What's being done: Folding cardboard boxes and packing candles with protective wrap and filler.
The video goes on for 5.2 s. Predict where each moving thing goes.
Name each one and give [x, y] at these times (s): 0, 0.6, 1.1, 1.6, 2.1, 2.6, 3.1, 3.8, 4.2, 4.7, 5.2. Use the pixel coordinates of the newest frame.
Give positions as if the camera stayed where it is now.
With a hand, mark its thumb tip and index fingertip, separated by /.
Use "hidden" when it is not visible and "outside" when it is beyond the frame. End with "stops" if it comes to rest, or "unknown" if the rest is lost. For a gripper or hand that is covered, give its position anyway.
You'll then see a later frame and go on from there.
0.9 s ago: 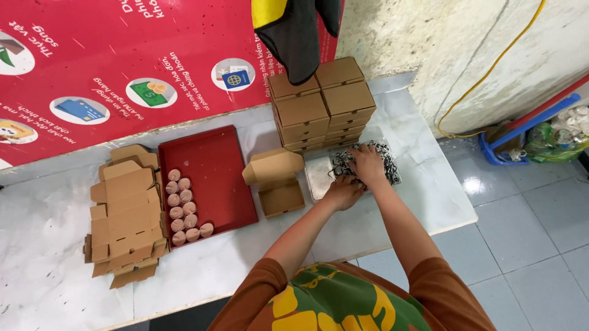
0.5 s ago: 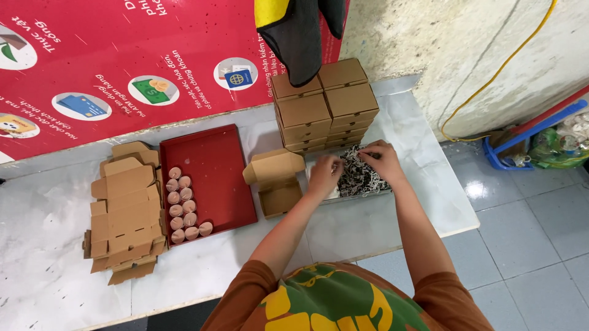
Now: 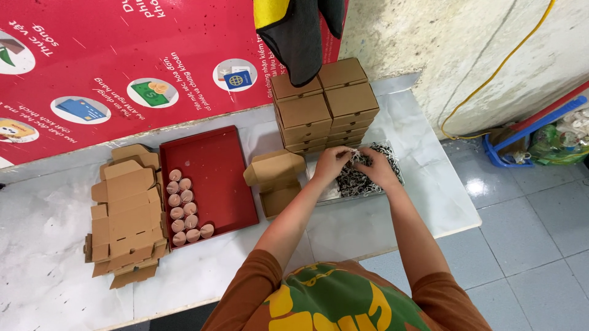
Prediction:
clump of white shredded paper: [355, 156] [333, 152] [288, 155] [273, 199] [288, 194] [283, 201] [278, 202] [278, 202] [278, 202] hidden hidden
clump of white shredded paper: hidden hidden hidden hidden hidden hidden hidden [338, 167] [285, 178] [276, 207] [275, 210]
left hand: [350, 155]/[351, 151] [328, 149]/[329, 147] [277, 151]/[283, 148] [272, 189]/[273, 187] [292, 192]/[291, 189] [284, 201]/[283, 194] [337, 180]/[335, 169] [330, 160]/[334, 157] [276, 173]/[280, 168] [274, 203]/[278, 198] [261, 209]/[264, 207]
right hand: [352, 166]/[354, 150] [342, 169]/[352, 140] [353, 168]/[356, 166] [350, 167]/[354, 163] [355, 166]/[352, 156] [352, 182]/[350, 168] [358, 169]/[355, 166] [349, 182]/[352, 180] [352, 183]/[348, 174] [284, 205]/[279, 189] [284, 208]/[277, 205]

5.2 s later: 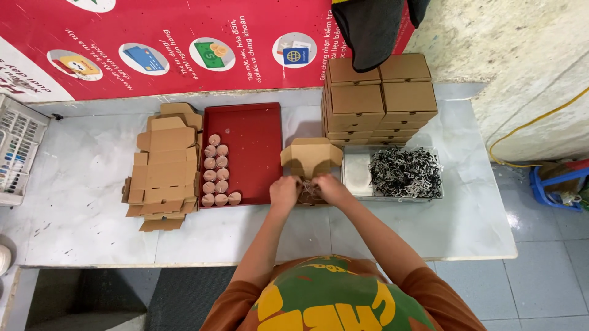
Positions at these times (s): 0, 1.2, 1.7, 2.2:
clump of white shredded paper: [310, 189] hidden [309, 176] [309, 176]
clump of white shredded paper: hidden hidden [394, 162] [381, 160]
left hand: [296, 186]/[298, 185] [321, 188]/[319, 172] [388, 167]/[393, 154] [377, 156]/[380, 151]
right hand: [318, 189]/[312, 185] [396, 174]/[397, 167] [404, 164]/[403, 160] [389, 176]/[391, 170]

